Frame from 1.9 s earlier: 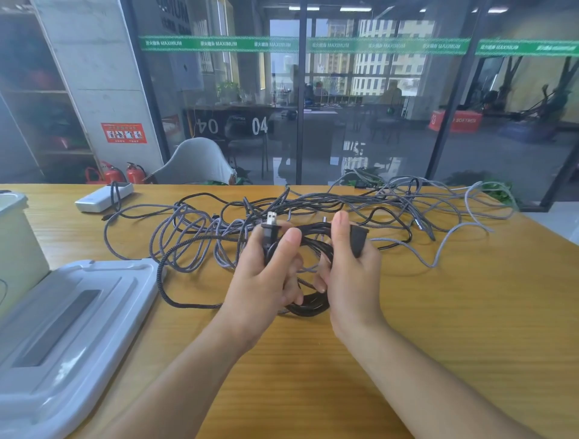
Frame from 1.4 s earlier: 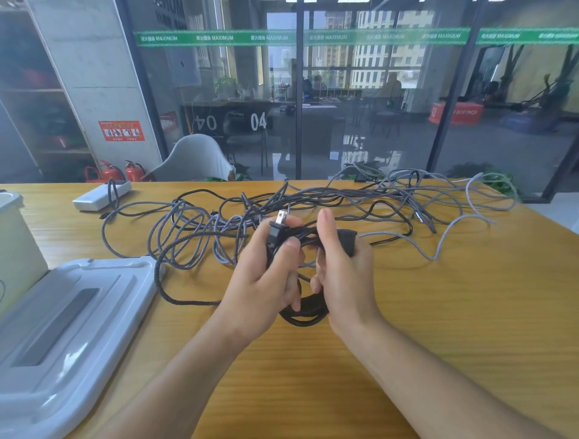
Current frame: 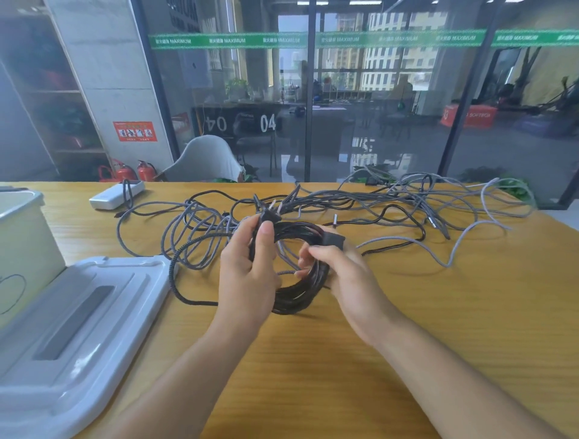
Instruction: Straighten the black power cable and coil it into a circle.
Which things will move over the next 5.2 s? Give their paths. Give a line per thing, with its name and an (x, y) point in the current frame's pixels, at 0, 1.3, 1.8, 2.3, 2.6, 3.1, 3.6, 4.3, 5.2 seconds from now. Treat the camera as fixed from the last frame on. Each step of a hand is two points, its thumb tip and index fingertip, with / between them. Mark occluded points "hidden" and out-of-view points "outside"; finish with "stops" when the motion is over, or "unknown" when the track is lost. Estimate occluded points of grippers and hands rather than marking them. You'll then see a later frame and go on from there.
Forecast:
black power cable: (291, 264) (289, 259) (291, 261) (301, 258) (306, 259) (320, 256) (323, 256) (312, 267) (312, 258)
left hand: (265, 220)/(278, 228) (250, 215)/(274, 211) (258, 219)/(273, 221) (265, 221)/(281, 229) (278, 228)/(296, 237) (298, 255)/(310, 251) (320, 267)/(304, 221) (269, 224)/(275, 223) (312, 266)/(313, 247)
right hand: (307, 245)/(301, 248) (314, 264)/(295, 248) (298, 288)/(293, 253) (313, 240)/(319, 206) (333, 224)/(321, 212) (350, 216)/(337, 205) (343, 223)/(332, 211) (323, 240)/(317, 230) (336, 226)/(326, 209)

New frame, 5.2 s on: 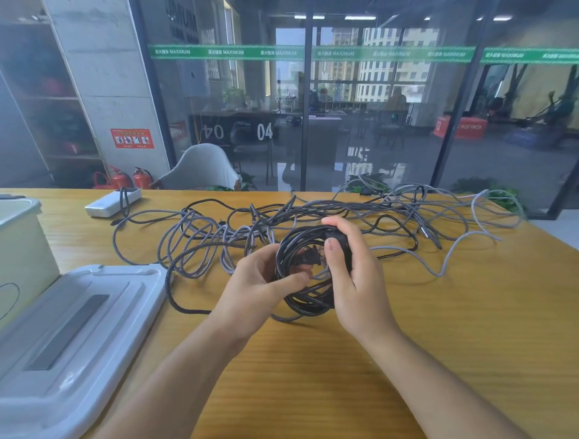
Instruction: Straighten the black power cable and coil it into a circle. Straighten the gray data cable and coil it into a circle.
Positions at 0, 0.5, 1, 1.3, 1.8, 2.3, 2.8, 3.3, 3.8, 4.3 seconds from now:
black power cable: (308, 268) (302, 269) (301, 276) (316, 259) (312, 260) (308, 271) (313, 273) (355, 361) (347, 363) (241, 357)
left hand: (308, 276)/(309, 257) (304, 278)/(301, 259) (309, 281)/(295, 236) (303, 258)/(296, 252) (296, 267)/(305, 250) (294, 264)/(294, 233) (293, 269)/(295, 237) (349, 346)/(334, 301) (358, 389)/(334, 320) (225, 376)/(219, 319)
right hand: (331, 237)/(322, 221) (327, 234)/(316, 221) (305, 252)/(305, 226) (327, 237)/(334, 213) (316, 242)/(333, 213) (309, 252)/(315, 225) (321, 242)/(313, 235) (360, 343)/(359, 297) (354, 370)/(358, 319) (246, 387)/(255, 321)

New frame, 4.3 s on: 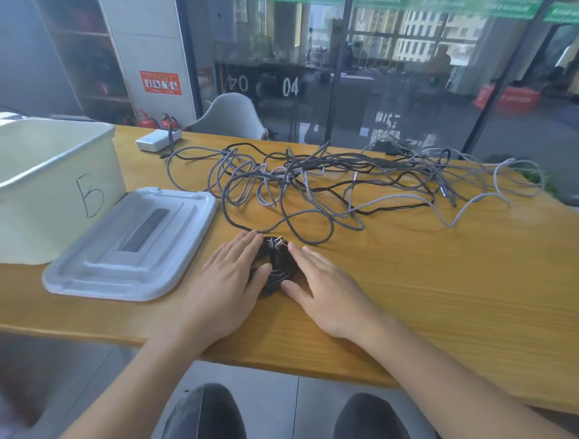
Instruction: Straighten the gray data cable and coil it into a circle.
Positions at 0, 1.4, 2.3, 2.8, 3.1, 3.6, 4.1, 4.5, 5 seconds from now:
black power cable: (275, 264) (229, 239) stops
gray data cable: (423, 201) (423, 201) (368, 188) (370, 227) (377, 212) (377, 216) (377, 223) (378, 215) (363, 209)
left hand: (270, 264)/(261, 232) (344, 213)/(336, 183) (317, 212)/(316, 173) (301, 208)/(308, 186) (317, 206)/(314, 194) (307, 214)/(309, 207) (342, 215)/(349, 189) (336, 215)/(340, 214) (337, 194)/(341, 196)
right hand: (282, 278)/(290, 237) (381, 197)/(371, 201) (374, 200)/(372, 181) (364, 219)/(357, 220) (371, 203)/(367, 196) (373, 202)/(363, 204) (381, 217)/(371, 212) (408, 189)/(415, 177) (382, 195)/(388, 192)

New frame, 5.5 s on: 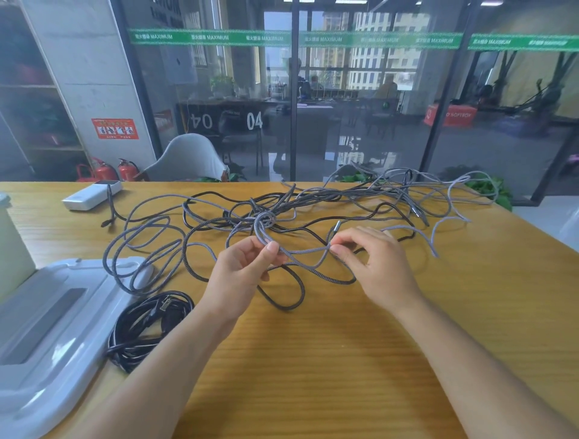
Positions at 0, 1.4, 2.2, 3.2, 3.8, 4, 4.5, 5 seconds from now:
gray data cable: (303, 252) (300, 252) (308, 252) (329, 278) (333, 296) (333, 303) (340, 217) (398, 202)
left hand: (273, 242)/(280, 254) (280, 250)/(289, 246) (294, 260)/(297, 226) (254, 226)/(276, 253) (329, 310)/(327, 329) (290, 262)/(299, 257) (271, 259)/(265, 267) (256, 252)/(234, 230)
right hand: (334, 246)/(333, 249) (326, 252)/(314, 247) (314, 264)/(297, 256) (345, 239)/(331, 248) (307, 276)/(294, 272) (299, 283)/(288, 277) (350, 221)/(335, 223) (433, 200)/(415, 194)

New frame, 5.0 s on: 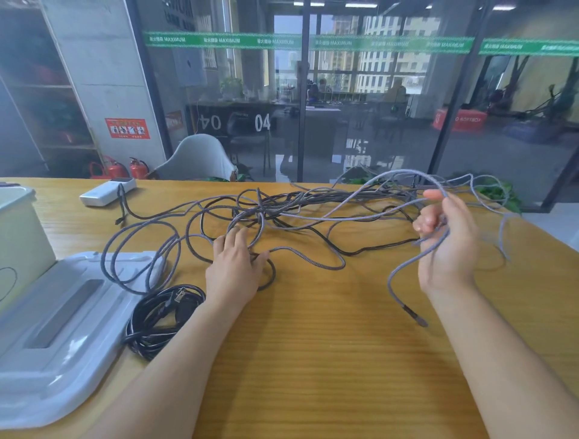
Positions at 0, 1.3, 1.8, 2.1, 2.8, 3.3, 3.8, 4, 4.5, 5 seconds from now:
gray data cable: (407, 204) (334, 241) (325, 237) (338, 247) (348, 271) (331, 282) (327, 283) (325, 277) (328, 264) (358, 264)
left hand: (266, 250)/(245, 228) (281, 241)/(284, 241) (274, 236)/(278, 236) (287, 239)/(299, 241) (274, 240)/(288, 241) (316, 262)/(333, 272) (307, 247)/(310, 248) (291, 238)/(302, 245) (291, 241)/(301, 256) (280, 227)/(299, 236)
right hand: (442, 202)/(425, 195) (342, 255)/(342, 218) (314, 278)/(309, 271) (365, 221)/(348, 215) (380, 232)/(374, 225) (336, 255)/(326, 256) (314, 254)/(313, 264) (313, 260)/(316, 275) (313, 262)/(324, 281) (285, 287)/(276, 292)

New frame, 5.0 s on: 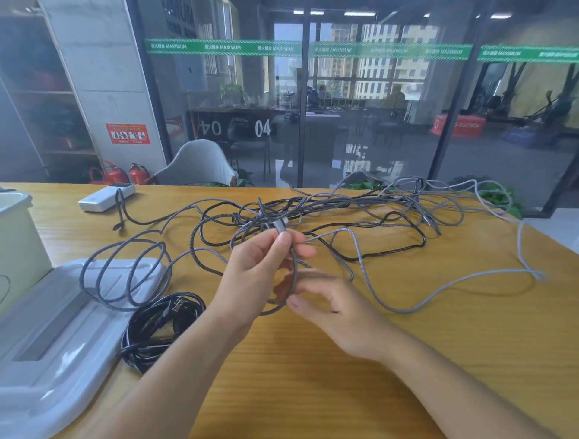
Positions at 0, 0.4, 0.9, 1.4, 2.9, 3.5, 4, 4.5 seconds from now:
gray data cable: (364, 272) (360, 263) (357, 265) (331, 281) (336, 265) (311, 264) (325, 270) (327, 289)
left hand: (283, 233)/(302, 242) (270, 223)/(311, 241) (267, 218)/(291, 253) (263, 220)/(276, 253) (297, 246)/(327, 261) (256, 226)/(277, 244) (264, 218)/(274, 250) (263, 218)/(245, 252)
right hand: (288, 295)/(279, 301) (290, 291)/(299, 309) (292, 289)/(308, 326) (338, 270)/(365, 279) (336, 260)/(316, 256) (327, 261)/(329, 279) (287, 294)/(297, 313) (335, 281)/(353, 288)

